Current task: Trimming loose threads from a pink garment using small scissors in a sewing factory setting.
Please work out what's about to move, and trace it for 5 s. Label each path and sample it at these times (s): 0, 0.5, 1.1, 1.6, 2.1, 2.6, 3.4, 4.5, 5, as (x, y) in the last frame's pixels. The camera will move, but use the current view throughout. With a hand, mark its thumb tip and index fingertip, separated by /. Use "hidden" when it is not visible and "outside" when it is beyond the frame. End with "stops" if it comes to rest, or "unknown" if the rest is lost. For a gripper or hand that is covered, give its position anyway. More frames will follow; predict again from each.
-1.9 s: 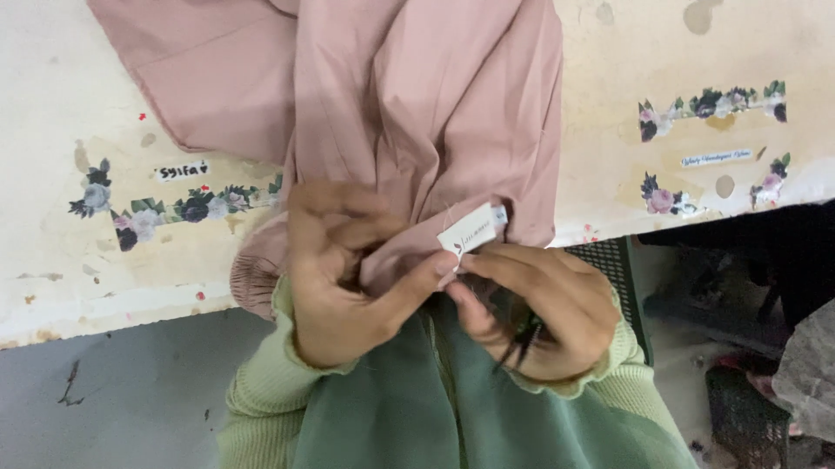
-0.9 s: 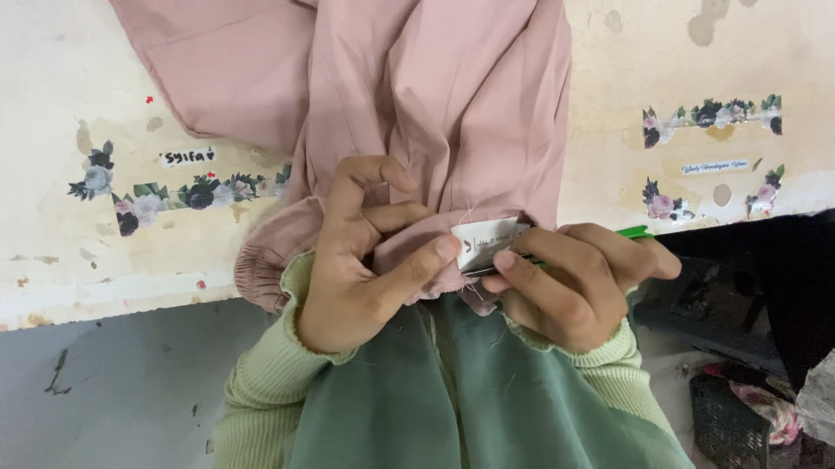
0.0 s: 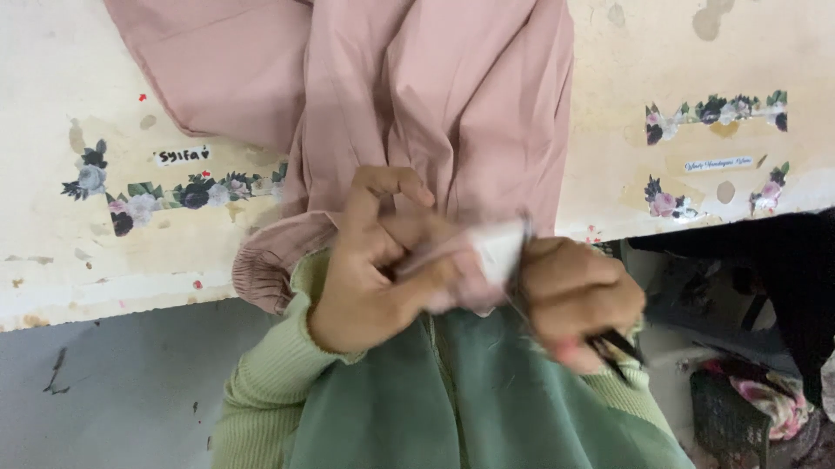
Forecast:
green-handled thread snips: (605, 341) (554, 273) (594, 278) (587, 262) (560, 338) (546, 306) (556, 324) (528, 354) (681, 322)
left hand: (453, 253)/(435, 218) (410, 237)/(377, 203) (435, 291)/(430, 255) (426, 291)/(449, 260) (472, 267)/(467, 241) (467, 271)/(404, 290) (468, 264)/(395, 282) (478, 263)/(487, 249) (351, 226)/(371, 226)
right hand: (574, 360)/(545, 341) (480, 254)/(480, 270) (539, 286)/(517, 283) (546, 256)/(527, 262) (482, 300)/(500, 276) (548, 336)/(530, 268) (461, 352)/(497, 327) (481, 326)/(474, 319) (661, 279)/(664, 292)

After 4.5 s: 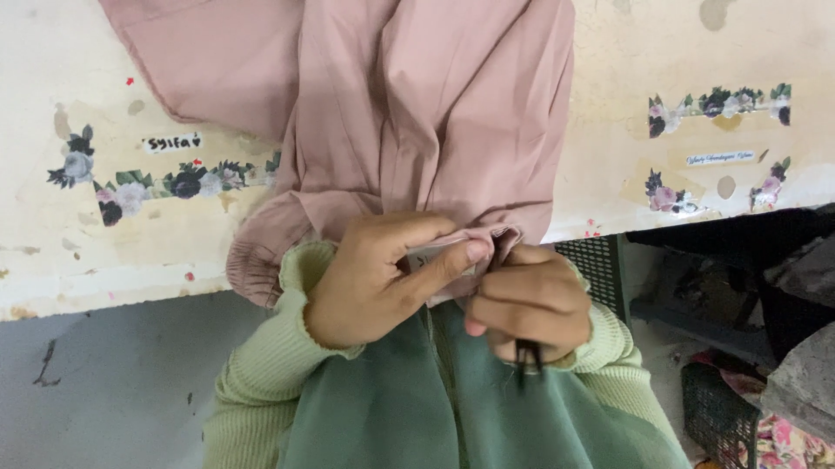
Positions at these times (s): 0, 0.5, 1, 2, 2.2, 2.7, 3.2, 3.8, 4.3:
green-handled thread snips: (527, 347) (684, 314) (654, 342) (590, 296) (577, 287) (546, 304) (616, 235) (526, 357) hidden
left hand: (478, 253)/(487, 239) (345, 215)/(366, 215) (426, 234)/(440, 227) (380, 337)/(342, 332) (386, 261)/(417, 265) (430, 270)/(453, 279) (468, 317)/(457, 266) (413, 280)/(397, 306) (358, 252)/(343, 268)
right hand: (479, 319)/(473, 311) (664, 271)/(667, 284) (588, 284)/(621, 259) (463, 301)/(472, 314) (529, 272)/(513, 261) (504, 282)/(492, 278) (591, 219)/(576, 201) (445, 371)/(470, 337) (504, 276)/(510, 242)

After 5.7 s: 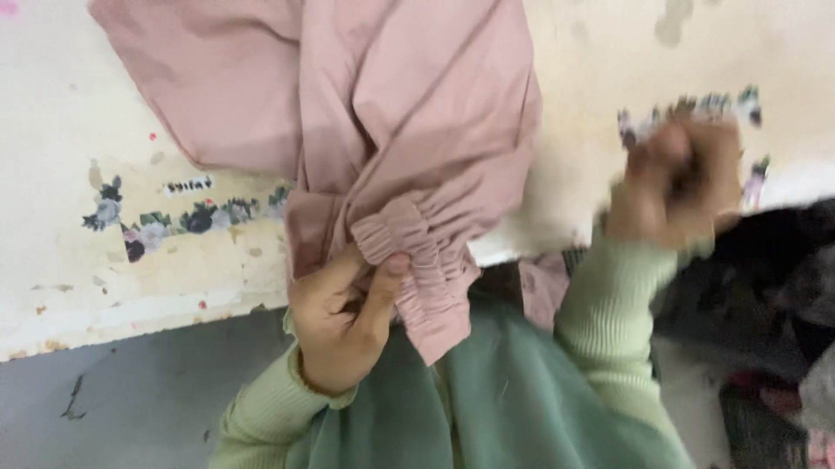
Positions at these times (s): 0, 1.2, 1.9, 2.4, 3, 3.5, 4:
pink trousers with elastic waistband: (402, 156) (375, 163) (370, 157) (381, 160) (388, 159) (394, 158) (397, 158)
green-handled thread snips: (685, 182) (516, 229) (627, 227) (469, 291) (502, 311) (529, 327) (553, 257)
left hand: (403, 259)/(409, 245) (401, 243)/(405, 239) (375, 285)/(361, 201) (428, 310)/(383, 197) (408, 286)/(368, 254) (430, 293)/(395, 238) (426, 300)/(389, 237)
right hand: (647, 155)/(631, 148) (479, 217)/(463, 217) (580, 202)/(571, 192) (422, 276)/(433, 258) (447, 318)/(460, 304) (474, 303)/(472, 309) (508, 297)/(511, 269)

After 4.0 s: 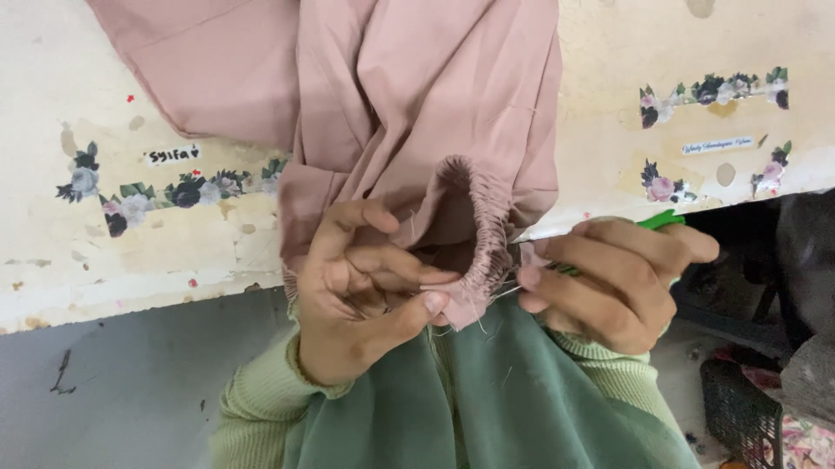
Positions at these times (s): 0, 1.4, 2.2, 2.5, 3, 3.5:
green-handled thread snips: (581, 261) (532, 333) (575, 259) (603, 294) (569, 284) (676, 291)
left hand: (437, 301)/(398, 232) (466, 281)/(415, 252) (448, 296)/(394, 233) (442, 287)/(383, 233) (444, 343)/(432, 287) (462, 250)/(447, 242)
right hand: (527, 302)/(532, 271) (491, 277)/(505, 272) (509, 297)/(512, 264) (538, 333)/(556, 273) (499, 272)/(512, 251) (611, 284)/(586, 247)

